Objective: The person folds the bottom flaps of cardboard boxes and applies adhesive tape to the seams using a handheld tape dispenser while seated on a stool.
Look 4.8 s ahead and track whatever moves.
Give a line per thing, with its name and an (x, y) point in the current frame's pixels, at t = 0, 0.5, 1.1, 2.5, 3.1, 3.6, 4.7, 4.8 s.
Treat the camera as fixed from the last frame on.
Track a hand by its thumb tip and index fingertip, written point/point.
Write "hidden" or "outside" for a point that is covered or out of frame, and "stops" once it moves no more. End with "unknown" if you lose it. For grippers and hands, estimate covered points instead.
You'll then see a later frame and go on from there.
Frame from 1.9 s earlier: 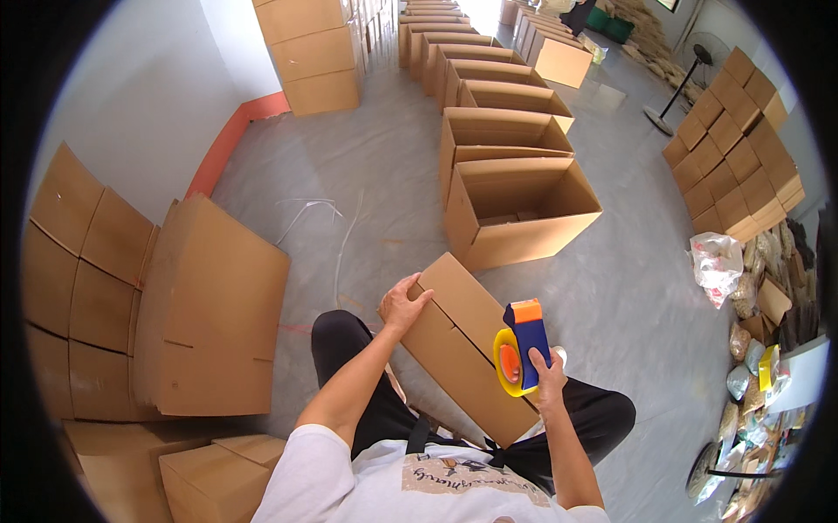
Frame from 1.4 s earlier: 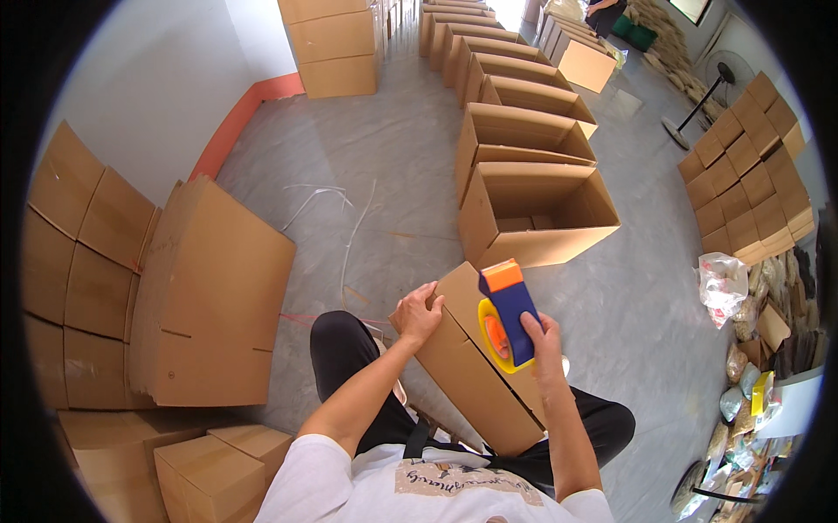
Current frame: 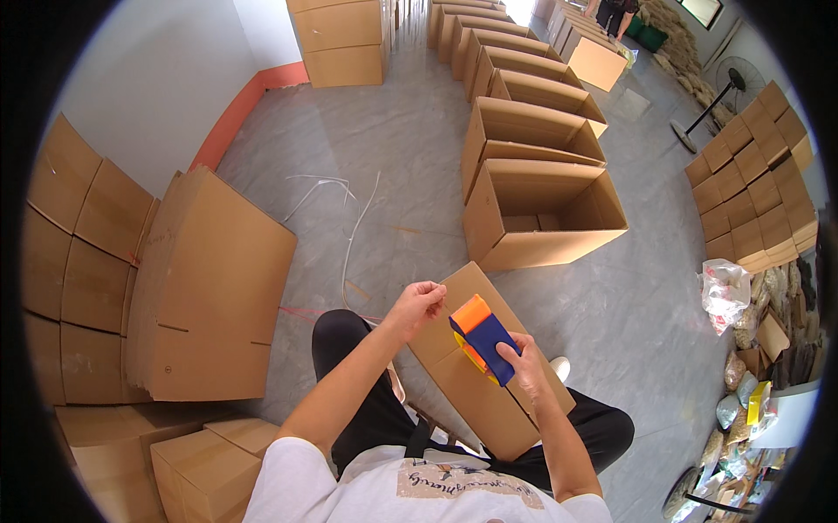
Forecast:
blue and orange tape dispenser: (483, 340) (520, 352) (501, 332) (476, 333) (484, 346) (476, 346) stops
right hand: (497, 343)/(489, 345) (554, 336)/(531, 339) (538, 318)/(511, 326) (488, 336)/(482, 335) (489, 354)/(493, 355) (482, 352)/(486, 356) (472, 347)/(479, 351) (473, 345)/(479, 351)

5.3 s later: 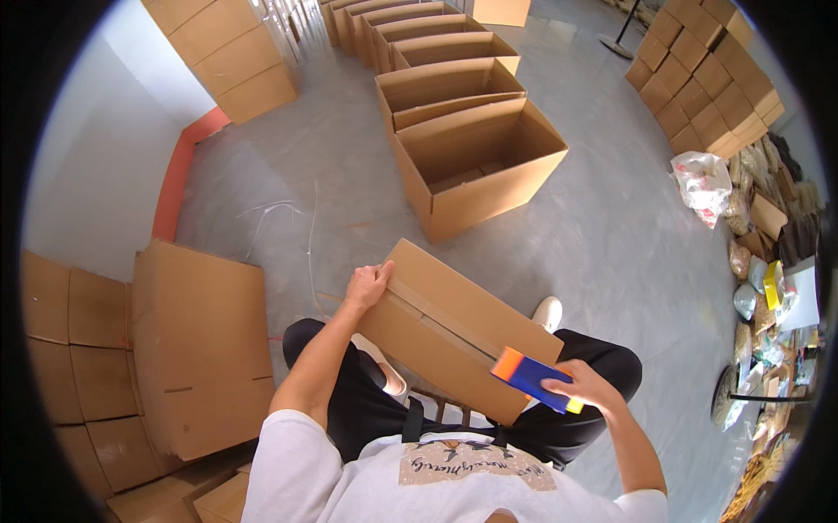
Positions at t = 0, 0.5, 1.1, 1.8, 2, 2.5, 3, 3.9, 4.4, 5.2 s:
blue and orange tape dispenser: (534, 380) (492, 348) (473, 346) (542, 397) (522, 377) (457, 344) (495, 347) (632, 334) (704, 320) (543, 337)
brown cardboard box: (452, 332) (413, 289) (379, 271) hidden hidden hidden (378, 276) (555, 287) (607, 241) (607, 241)
left hand: (391, 262)/(384, 278) (403, 247)/(413, 220) (424, 285)/(441, 255) unknown
right hand: (544, 386)/(545, 382) (498, 354)/(502, 356) (477, 352)/(486, 350) (535, 391)/(556, 396) (516, 378)/(539, 382) (447, 338)/(467, 346) (493, 334)/(484, 342) (717, 311)/(702, 296) (726, 336)/(713, 327) (577, 307)/(538, 318)

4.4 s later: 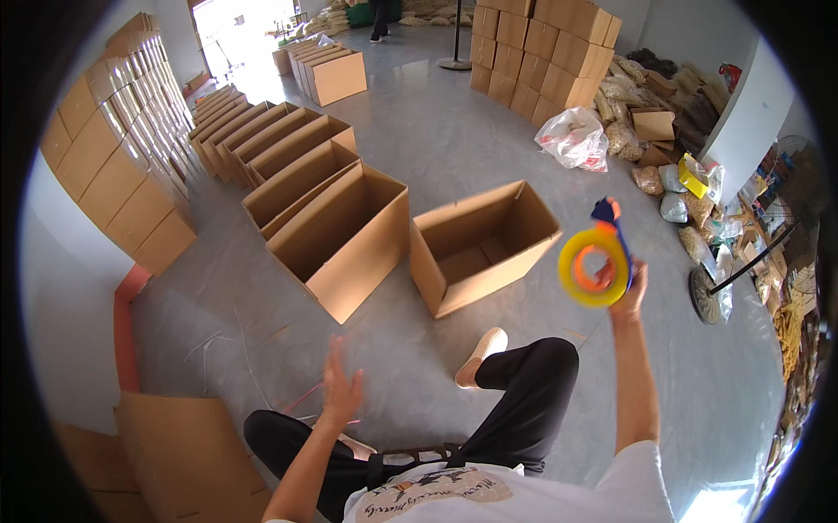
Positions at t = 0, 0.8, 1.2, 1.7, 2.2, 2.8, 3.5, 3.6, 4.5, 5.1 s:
blue and orange tape dispenser: (600, 258) (425, 359) (409, 378) (414, 385) (476, 324) (402, 373) (415, 296) (414, 304) (462, 389) (393, 283)
brown cardboard box: (186, 458) (186, 458) (186, 458) (201, 466) (205, 399) (345, 379) (332, 377) (332, 383) (374, 394) (354, 376)
left hand: (357, 373)/(336, 340) (223, 474)/(192, 470) (194, 511)/(167, 506) (192, 490)/(180, 486) (176, 428)/(176, 422) (336, 375)/(335, 370) (321, 427)/(309, 415) (303, 426)/(266, 415) (321, 397)/(313, 358) (321, 392)/(286, 352)
right hand: (632, 256)/(613, 257) (442, 320)/(409, 345) (435, 340)/(408, 368) (431, 348)/(405, 371) (520, 314)/(491, 318) (403, 404)/(417, 365) (406, 336)/(428, 303) (407, 341)/(427, 309) (471, 413)/(471, 389) (402, 277)/(404, 278)

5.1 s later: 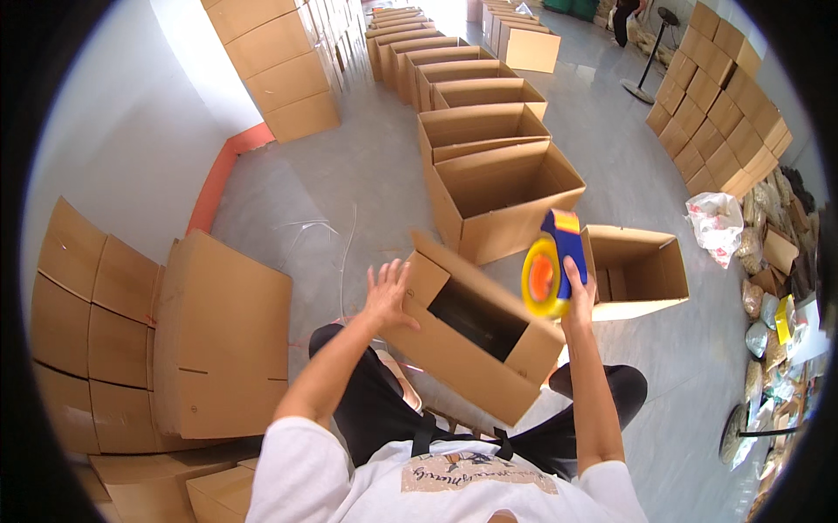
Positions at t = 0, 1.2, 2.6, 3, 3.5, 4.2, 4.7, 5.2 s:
blue and orange tape dispenser: (554, 265) (445, 316) (456, 325) (455, 325) (454, 324) (443, 318) (453, 329) (445, 330)
brown cardboard box: (465, 329) (471, 355) (468, 352) stops
left hand: (414, 326)/(401, 273) (414, 297)/(405, 284) (432, 288)/(430, 306) (424, 311)/(430, 302) (433, 317)/(439, 311) (419, 303)/(422, 299) (378, 267)/(379, 270) (407, 318)/(392, 319)
right hand: (569, 266)/(563, 266) (453, 315)/(453, 319) (467, 325)/(466, 325) (467, 324)/(465, 324) (469, 319)/(465, 323) (451, 324)/(454, 317) (454, 339)/(464, 336) (447, 338)/(460, 339)

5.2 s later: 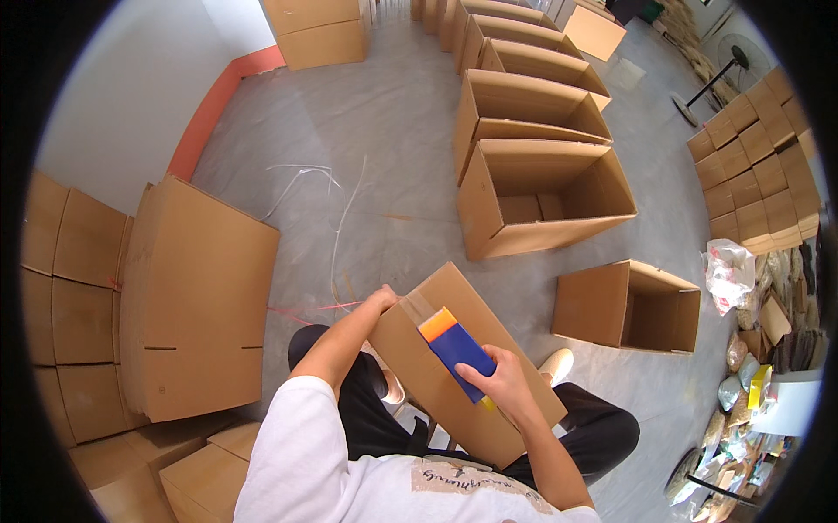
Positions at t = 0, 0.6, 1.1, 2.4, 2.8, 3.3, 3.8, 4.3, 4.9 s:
blue and orange tape dispenser: (458, 353) (483, 383) (532, 440) (493, 398) (531, 445) (449, 386) (546, 418) (544, 429) (534, 447)
brown cardboard box: (465, 363) (466, 372) (484, 381) (418, 297) (415, 295) (408, 292) (432, 300) (429, 300) (451, 336)
left hand: (405, 302)/(387, 297) (415, 276)/(405, 288) (424, 285)/(415, 253) (412, 304)/(403, 250) (410, 306)/(400, 251) (408, 304)/(399, 248) (461, 382)/(479, 341) (470, 374)/(483, 363) (517, 412)/(517, 408)
right hand: (461, 368)/(471, 362) (499, 401)/(494, 387) (533, 444)/(538, 439) (497, 409)/(499, 400) (530, 445)/(539, 448) (442, 376)/(456, 383) (577, 417)/(557, 414) (576, 424)/(556, 430) (543, 476)/(536, 445)

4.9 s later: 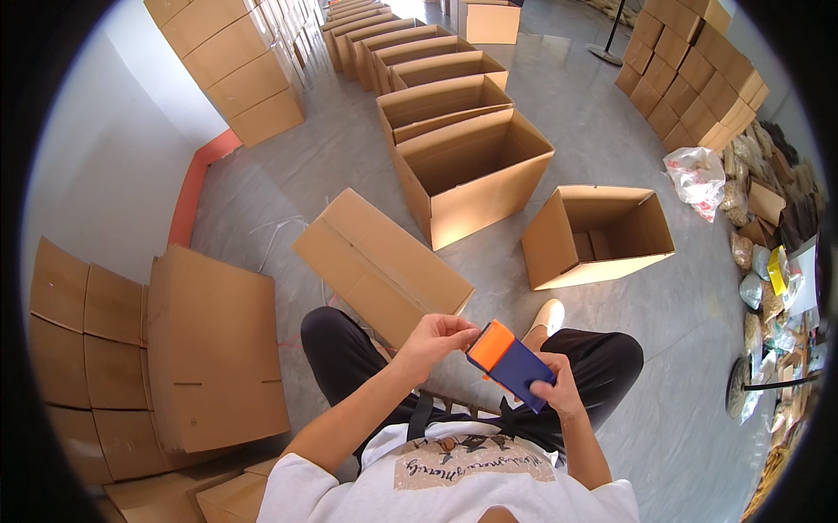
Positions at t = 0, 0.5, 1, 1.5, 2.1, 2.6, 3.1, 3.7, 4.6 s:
blue and orange tape dispenser: (512, 366) (500, 381) (503, 383) (511, 381) (505, 375) (535, 350) (526, 344) (705, 315) (735, 354)
brown cardboard box: (381, 271) (381, 271) (381, 271) (381, 271) (381, 271) (375, 276) (426, 311) (500, 183) (682, 271)
left hand: (476, 332)/(481, 333) (469, 358)/(478, 352) (467, 382)/(473, 379) (468, 388)/(473, 385) (461, 372)/(484, 357) (315, 213)/(295, 191) (359, 271)/(354, 276) (173, 215)/(218, 194) (582, 338)/(614, 293)
right hand: (530, 391)/(518, 368) (503, 428)/(515, 392) (498, 430)/(511, 395) (498, 430)/(512, 395) (500, 423)/(511, 387) (528, 360)/(530, 354) (520, 339)/(524, 344) (681, 345)/(682, 323) (732, 342)/(729, 351)

